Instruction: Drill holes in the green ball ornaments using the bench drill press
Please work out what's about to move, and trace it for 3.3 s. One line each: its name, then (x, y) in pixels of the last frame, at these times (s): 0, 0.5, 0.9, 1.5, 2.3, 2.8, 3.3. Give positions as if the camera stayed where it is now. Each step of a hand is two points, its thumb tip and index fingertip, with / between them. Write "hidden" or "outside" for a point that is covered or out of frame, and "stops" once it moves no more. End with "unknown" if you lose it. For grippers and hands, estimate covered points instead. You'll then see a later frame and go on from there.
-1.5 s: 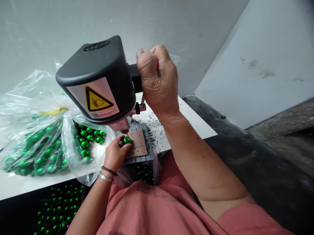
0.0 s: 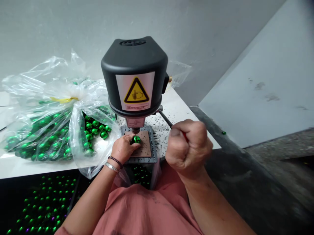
shiny green ball ornament: hidden hidden hidden (124, 153) (133, 141) (135, 139) (137, 139)
drill press feed lever: (166, 120) (165, 122) (168, 107) (169, 103) (171, 102) (172, 103) hidden
left hand: (139, 143)/(137, 140) (139, 144)/(137, 140) (137, 145)/(134, 140) (116, 138)/(126, 144) (136, 145)/(134, 137) (137, 143)/(136, 135) (139, 144)/(139, 136)
right hand: (175, 132)/(173, 135) (168, 142)/(167, 138) (186, 96)/(178, 108) (187, 75)/(177, 90) (188, 73)/(181, 91) (188, 74)/(184, 92) unknown

